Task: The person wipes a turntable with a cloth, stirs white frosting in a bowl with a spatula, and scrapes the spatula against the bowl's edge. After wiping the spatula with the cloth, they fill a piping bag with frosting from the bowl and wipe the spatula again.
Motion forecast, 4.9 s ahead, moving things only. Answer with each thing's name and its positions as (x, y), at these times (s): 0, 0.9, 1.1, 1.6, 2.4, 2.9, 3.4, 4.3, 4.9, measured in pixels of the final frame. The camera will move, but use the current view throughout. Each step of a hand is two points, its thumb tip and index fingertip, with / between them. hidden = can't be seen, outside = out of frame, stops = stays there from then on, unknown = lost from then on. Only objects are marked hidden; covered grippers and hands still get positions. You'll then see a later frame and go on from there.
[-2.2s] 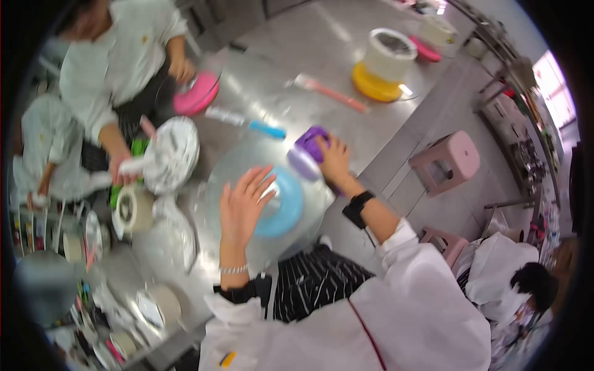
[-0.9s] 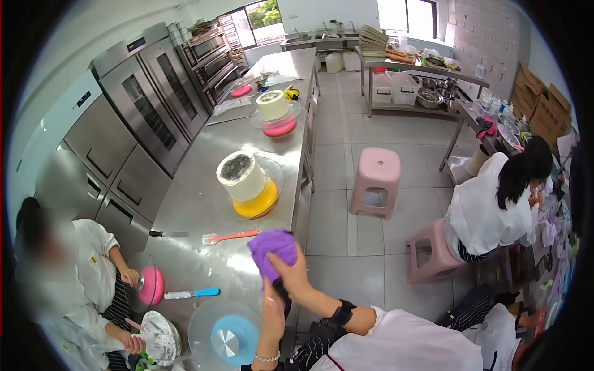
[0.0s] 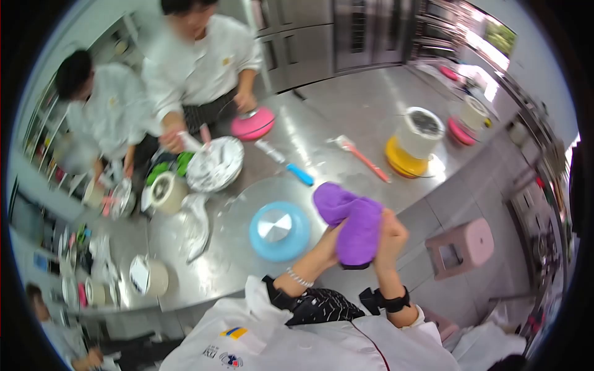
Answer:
purple cloth: (351, 221) (323, 183) stops
metal bowl of white frosting: (215, 164) (215, 164) (215, 164) (215, 164) (216, 167) (217, 170) (219, 171) (228, 172) (226, 172)
pink spatula coated in frosting: (206, 141) (206, 141) (206, 141) (206, 141) (206, 141) (221, 155) (224, 167) (235, 174) (234, 183)
left hand: (348, 209)/(361, 209) (189, 233)/(204, 231) (193, 211)/(202, 209) (205, 193)/(210, 192) (200, 189)/(201, 191) (196, 190)/(196, 192) (199, 192)/(200, 195) stops
right hand: (371, 224)/(374, 210) (299, 180)/(300, 176) (264, 158)/(266, 157) (229, 146)/(230, 145) (234, 145)/(233, 144) (219, 130)/(219, 130) (231, 172)/(236, 171) (243, 183)/(246, 180) (243, 188)/(243, 183)

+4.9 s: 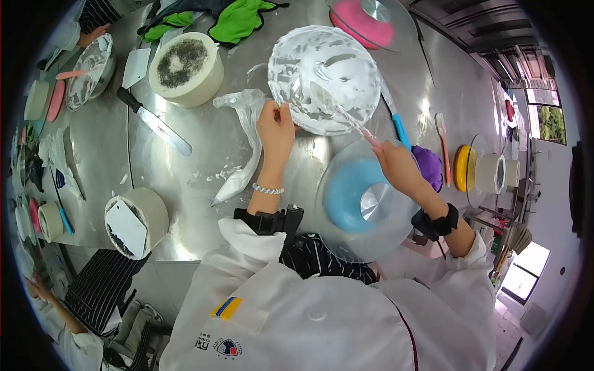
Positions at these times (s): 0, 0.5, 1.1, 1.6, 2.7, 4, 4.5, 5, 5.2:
metal bowl of white frosting: (324, 80) (328, 88) (327, 89) (327, 89) (324, 88) (322, 91) (319, 92) (315, 92) (311, 93)
pink spatula coated in frosting: (353, 122) (392, 86) (347, 93) (348, 99) (344, 62) (352, 83) (343, 58) (344, 57) (354, 76)
left hand: (287, 104)/(286, 116) (282, 98)/(277, 110) (277, 91)/(272, 101) (276, 88)/(272, 96) (269, 82)/(270, 82) (266, 78)/(268, 77) (264, 77)/(264, 78) (260, 79)/(256, 83) (256, 76)/(252, 81)
right hand: (379, 150)/(375, 137) (419, 106)/(420, 108) (394, 102)/(402, 97) (397, 107)/(405, 101) (374, 69)/(390, 74) (383, 95)/(396, 90) (369, 65)/(381, 65) (370, 69)/(379, 64) (384, 76)/(395, 71)

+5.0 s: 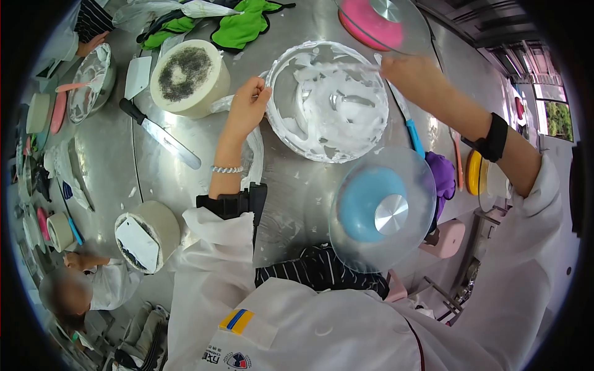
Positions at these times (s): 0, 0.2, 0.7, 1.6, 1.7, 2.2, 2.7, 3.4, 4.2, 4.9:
metal bowl of white frosting: (327, 101) (322, 102) (317, 91) (315, 84) (318, 84) (325, 87) (315, 80) (329, 89) (340, 104) (343, 105)
pink spatula coated in frosting: (357, 65) (369, 87) (363, 77) (381, 112) (367, 141) (393, 71) (363, 102) (388, 75) (373, 99) (386, 123)
left hand: (269, 90)/(265, 94) (264, 87)/(261, 92) (262, 86)/(258, 91) (266, 90)/(261, 94) (268, 90)/(265, 93) (277, 97)/(273, 99) (267, 102)/(264, 110) (283, 104)/(279, 107) (292, 113)/(289, 117) (292, 111)/(288, 116)
right hand: (385, 80)/(395, 74) (401, 88)/(413, 83) (402, 89)/(408, 83) (423, 137)/(433, 137) (412, 168)/(422, 167) (419, 62)/(441, 67) (396, 129)/(407, 127) (410, 71)/(430, 70) (399, 117)/(418, 124) (414, 151)/(419, 155)

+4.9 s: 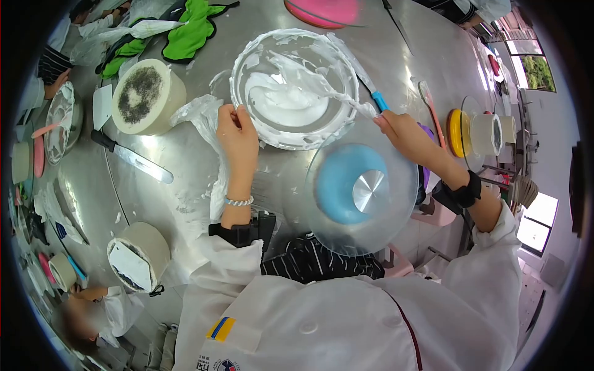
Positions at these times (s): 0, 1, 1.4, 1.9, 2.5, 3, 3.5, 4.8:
metal bowl of white frosting: (294, 89) (295, 88) (295, 88) (288, 86) (268, 70) (273, 71) (281, 73) (286, 79)
pink spatula coated in frosting: (343, 98) (332, 112) (328, 105) (345, 103) (331, 71) (333, 101) (337, 78) (320, 77)
right hand: (378, 121)/(386, 125) (356, 128)/(363, 142) (362, 136)/(372, 138) (378, 130)/(386, 134) (375, 83)/(380, 79) (371, 117)/(381, 113) (369, 84)/(387, 90) (347, 83)/(372, 102)

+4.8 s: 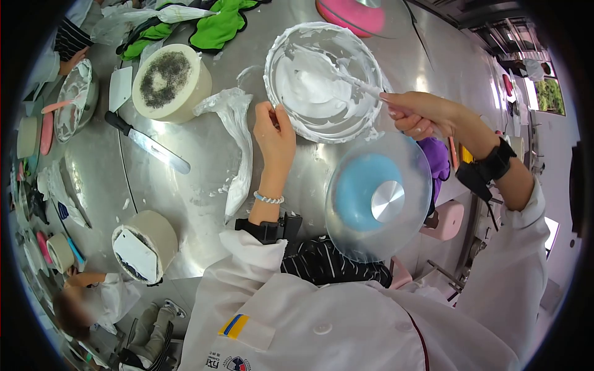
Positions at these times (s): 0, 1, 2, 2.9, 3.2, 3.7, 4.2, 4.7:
metal bowl of white frosting: (323, 83) (328, 86) (321, 87) (323, 71) (323, 70) (306, 63) stops
pink spatula coated in frosting: (357, 84) (382, 117) (337, 91) (329, 81) (331, 73) (341, 99) (355, 91) (323, 67)
left hand: (283, 106)/(279, 112) (279, 101)/(275, 104) (261, 97)/(272, 97) (278, 101)/(279, 97) (298, 126)/(300, 118) (260, 100)/(264, 96) (269, 100)/(270, 102) (278, 104)/(283, 107)
right hand: (383, 94)/(404, 115) (406, 96)/(438, 103) (376, 82)/(403, 99) (364, 85)/(380, 113) (364, 79)/(377, 107) (375, 95)/(400, 116) (390, 79)/(414, 91) (348, 73)/(358, 95)

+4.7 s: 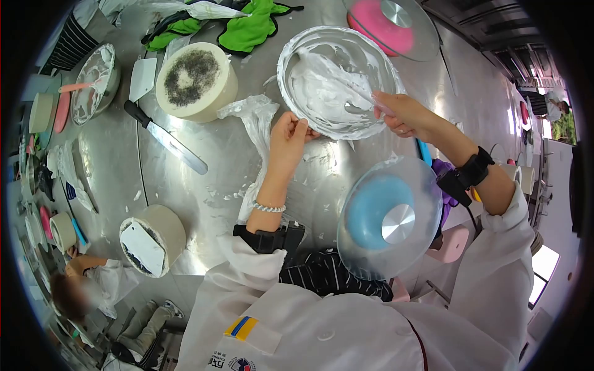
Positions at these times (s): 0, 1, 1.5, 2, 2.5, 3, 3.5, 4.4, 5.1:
metal bowl of white frosting: (339, 83) (341, 87) (348, 94) (354, 100) (354, 102) (353, 108) (350, 107) (347, 107) (346, 102)
pink spatula coated in frosting: (353, 87) (393, 108) (395, 129) (398, 135) (431, 105) (405, 91) (413, 79) (398, 65) (400, 63)
left hand: (305, 118)/(309, 122) (309, 127)/(312, 131) (314, 126)/(312, 132) (315, 127)/(314, 135) (306, 124)/(305, 129) (300, 117)/(299, 123) (294, 110)/(294, 106) (288, 103)/(287, 84) (294, 103)/(289, 83)
right hand: (377, 96)/(384, 119) (408, 135)/(418, 139) (416, 164)/(427, 171) (426, 165)/(435, 171) (455, 129)/(460, 139) (431, 107)/(445, 111) (438, 96)/(450, 98) (422, 78)/(434, 78) (425, 78)/(435, 74)

